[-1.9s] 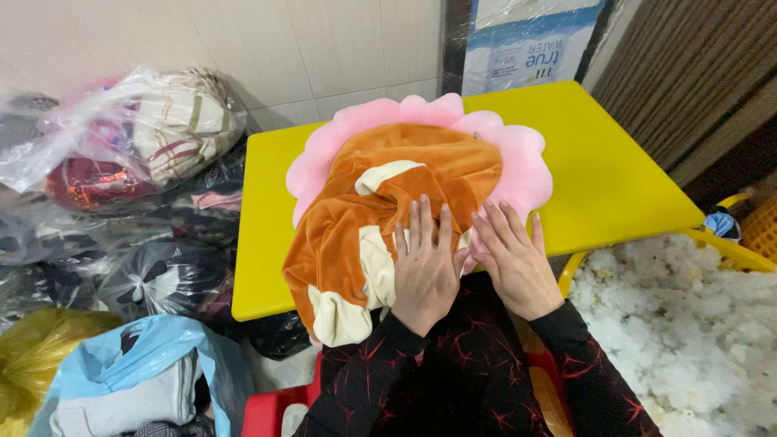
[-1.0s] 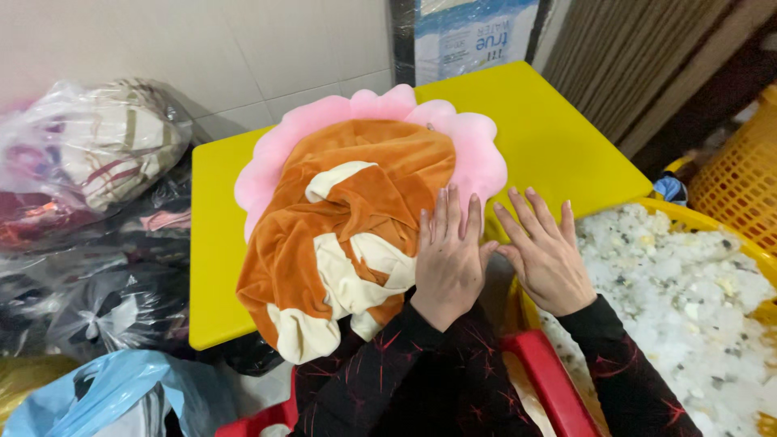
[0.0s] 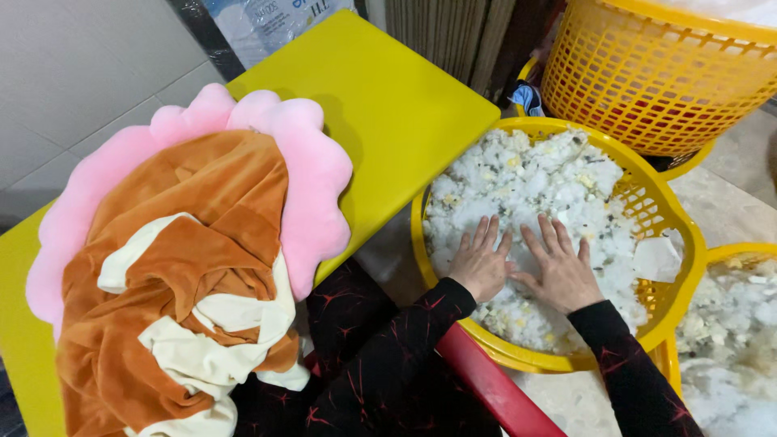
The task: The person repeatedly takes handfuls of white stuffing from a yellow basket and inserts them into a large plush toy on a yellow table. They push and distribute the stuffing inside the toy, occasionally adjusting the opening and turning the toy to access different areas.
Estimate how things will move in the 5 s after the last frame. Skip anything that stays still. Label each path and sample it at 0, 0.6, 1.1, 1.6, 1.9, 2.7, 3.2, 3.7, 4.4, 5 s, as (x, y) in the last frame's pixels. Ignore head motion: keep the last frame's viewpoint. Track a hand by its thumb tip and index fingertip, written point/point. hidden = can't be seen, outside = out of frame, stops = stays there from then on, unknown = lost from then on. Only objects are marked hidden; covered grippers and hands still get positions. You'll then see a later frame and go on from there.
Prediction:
orange plush toy with pink mane: (188, 261) (188, 261) (188, 261) (188, 261) (188, 261) (188, 261) (195, 263) (188, 249) (169, 262) (177, 262)
handful of white stuffing: hidden (527, 248) (543, 253) (543, 240) (536, 238) (435, 212) (168, 318) (156, 257) (117, 324) (105, 327)
left hand: (512, 266)/(508, 231) (513, 282)/(513, 239) (547, 277)/(552, 226) (524, 236)/(530, 214) (537, 256)/(531, 217) (352, 292)/(334, 264) (112, 316)/(104, 320) outside (65, 338)/(44, 332) (118, 338)/outside
right hand: (512, 277)/(524, 228) (528, 272)/(527, 233) (554, 255)/(550, 243) (542, 258)/(551, 223) (548, 259)/(550, 218) (445, 240)/(437, 211) (198, 334)/(172, 300) (156, 310)/(149, 297) (154, 325)/(125, 265) (161, 330)/(135, 309)

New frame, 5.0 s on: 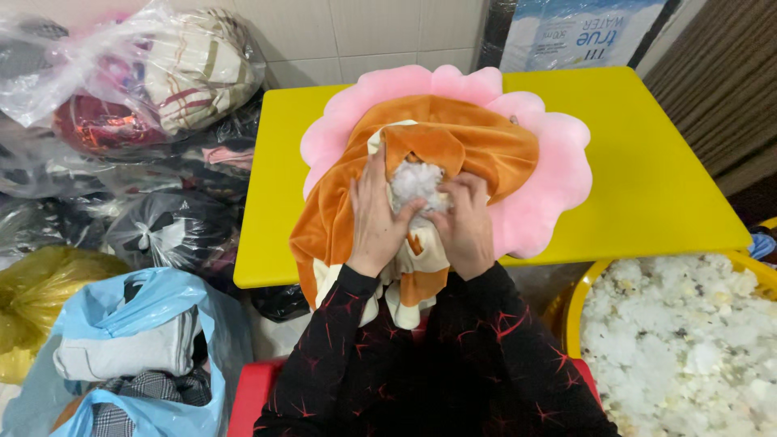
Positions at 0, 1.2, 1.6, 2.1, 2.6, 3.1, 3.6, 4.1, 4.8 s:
orange plush toy with pink mane: (437, 180) (437, 176) (435, 178) (439, 161) (437, 156) (445, 156) (440, 152) (440, 126) (429, 133)
handful of white stuffing: (419, 187) (433, 189) (454, 180) (435, 167) (446, 190) (443, 182) (430, 198) (439, 127) (445, 152)
left hand: (422, 199)/(377, 148) (408, 198)/(386, 180) (434, 194)/(418, 173) (410, 142)/(414, 123) (407, 206)/(404, 191) (418, 161)/(414, 146) (393, 182)/(401, 159) (402, 108)/(413, 73) (416, 147)/(414, 111)
right hand: (431, 214)/(440, 190) (424, 201)/(470, 136) (480, 150)/(480, 99) (445, 161)/(464, 100) (465, 178)/(482, 97) (461, 152)/(479, 102) (483, 179)/(487, 148) (479, 119)/(492, 82) (460, 150)/(467, 69)

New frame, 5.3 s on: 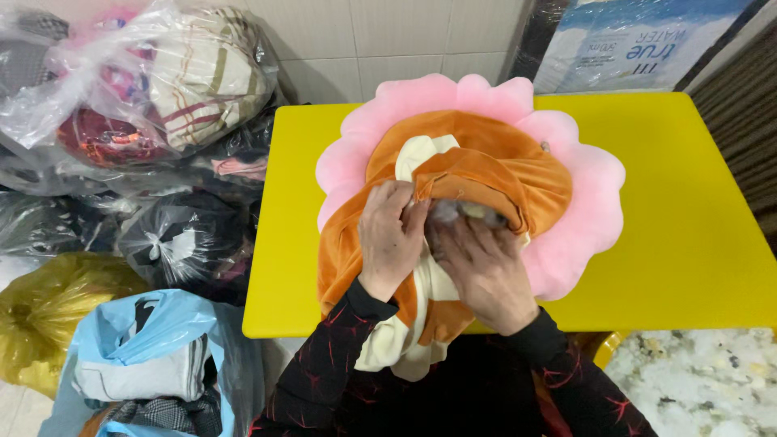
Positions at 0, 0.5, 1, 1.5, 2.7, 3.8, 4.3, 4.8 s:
orange plush toy with pink mane: (459, 206) (458, 203) (456, 201) (463, 206) (468, 229) stops
handful of white stuffing: (464, 218) (471, 234) (483, 226) (473, 222) hidden hidden hidden hidden
handful of white stuffing: hidden hidden hidden hidden hidden outside outside (575, 334)
left hand: (423, 202)/(414, 197) (401, 159)/(390, 152) (407, 113)/(407, 99) (451, 240)/(458, 218) (538, 329)/(546, 302) outside outside (556, 351)/(584, 331)
right hand: (448, 267)/(451, 234) (504, 264)/(490, 243) (530, 171)/(531, 156) (473, 244)/(476, 220) (639, 366)/(639, 332) outside outside (571, 378)/(624, 331)

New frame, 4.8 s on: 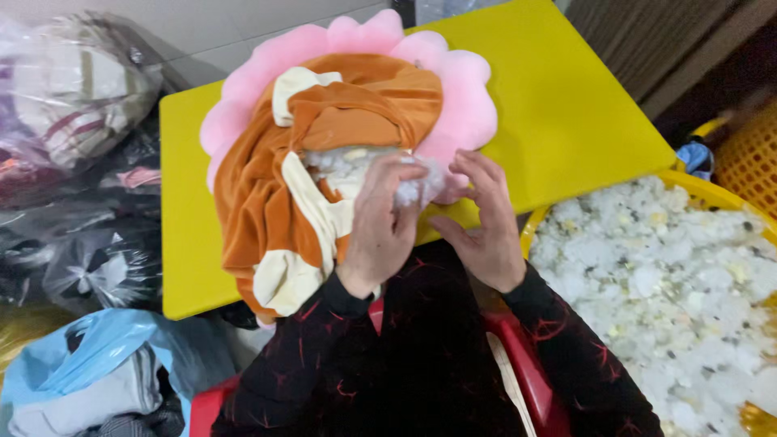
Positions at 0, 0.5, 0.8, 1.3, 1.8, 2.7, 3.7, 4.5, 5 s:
handful of white stuffing: (418, 183) (340, 148) (342, 157) (341, 165) (358, 165) hidden hidden hidden hidden
handful of white stuffing: hidden hidden hidden hidden hidden (585, 284) (610, 263) (342, 174) (346, 158)
left hand: (412, 204)/(419, 175) (338, 192)/(336, 173) (368, 194)/(343, 164) (363, 208)/(354, 181) (372, 192)/(334, 180) (571, 291)/(581, 267) (588, 267)/(593, 245) (328, 201)/(328, 187) (329, 193)/(329, 157)
right hand: (436, 227)/(455, 170) (375, 172)/(353, 145) (381, 170)/(359, 139) (386, 165)/(361, 143) (398, 149)/(378, 126) (594, 303)/(604, 278) (615, 279)/(626, 245) (358, 198)/(343, 179) (353, 190)/(344, 165)

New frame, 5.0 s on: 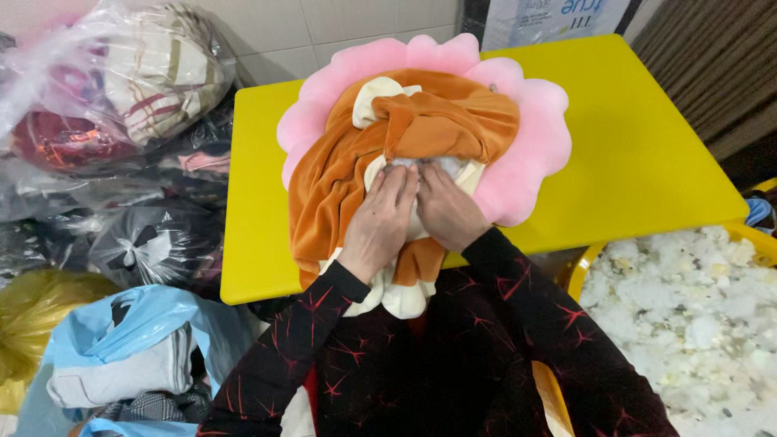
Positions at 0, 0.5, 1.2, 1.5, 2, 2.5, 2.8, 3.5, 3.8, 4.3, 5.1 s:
handful of white stuffing: (419, 174) (434, 165) (417, 174) (426, 174) hidden hidden hidden hidden hidden hidden hidden
left hand: (402, 205)/(409, 171) (435, 195)/(414, 160) (474, 193)/(455, 164) (467, 198)/(457, 163) (370, 121)/(371, 71) (401, 166)/(374, 87) (357, 131)/(369, 80) (393, 119)/(397, 94) (387, 128)/(392, 91) (371, 130)/(382, 83) (384, 201)/(371, 177)
right hand: (419, 205)/(414, 179) (474, 211)/(463, 189) (483, 162)/(488, 147) (470, 163)/(506, 124) (465, 131)/(469, 88) (427, 172)/(435, 87) (462, 115)/(453, 67) (436, 123)/(436, 92) (448, 130)/(449, 79) (466, 153)/(467, 117) (459, 202)/(487, 132)

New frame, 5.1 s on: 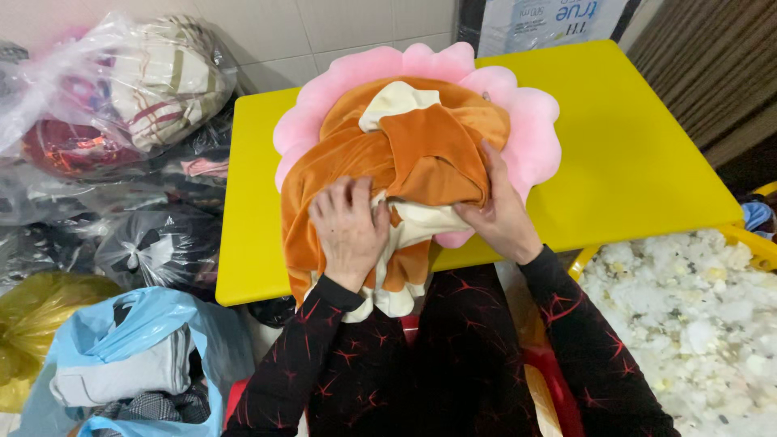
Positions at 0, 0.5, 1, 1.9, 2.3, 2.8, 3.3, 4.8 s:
orange plush toy with pink mane: (407, 168) (409, 173) (407, 147) (411, 168) (413, 150) (416, 160) (415, 144) (429, 181)
left hand: (382, 207)/(369, 183) (366, 180)/(365, 170) (404, 202)/(387, 177) (364, 225)/(360, 215) (371, 210)/(371, 193) (408, 202)/(386, 196) (401, 164)/(395, 163) (390, 165)/(390, 155)
right hand: (456, 209)/(484, 140) (491, 171)/(498, 140) (444, 214)/(430, 198) (478, 185)/(484, 190) (493, 169)/(493, 173) (461, 183)/(477, 170) (460, 149)/(460, 140) (467, 133)/(461, 120)

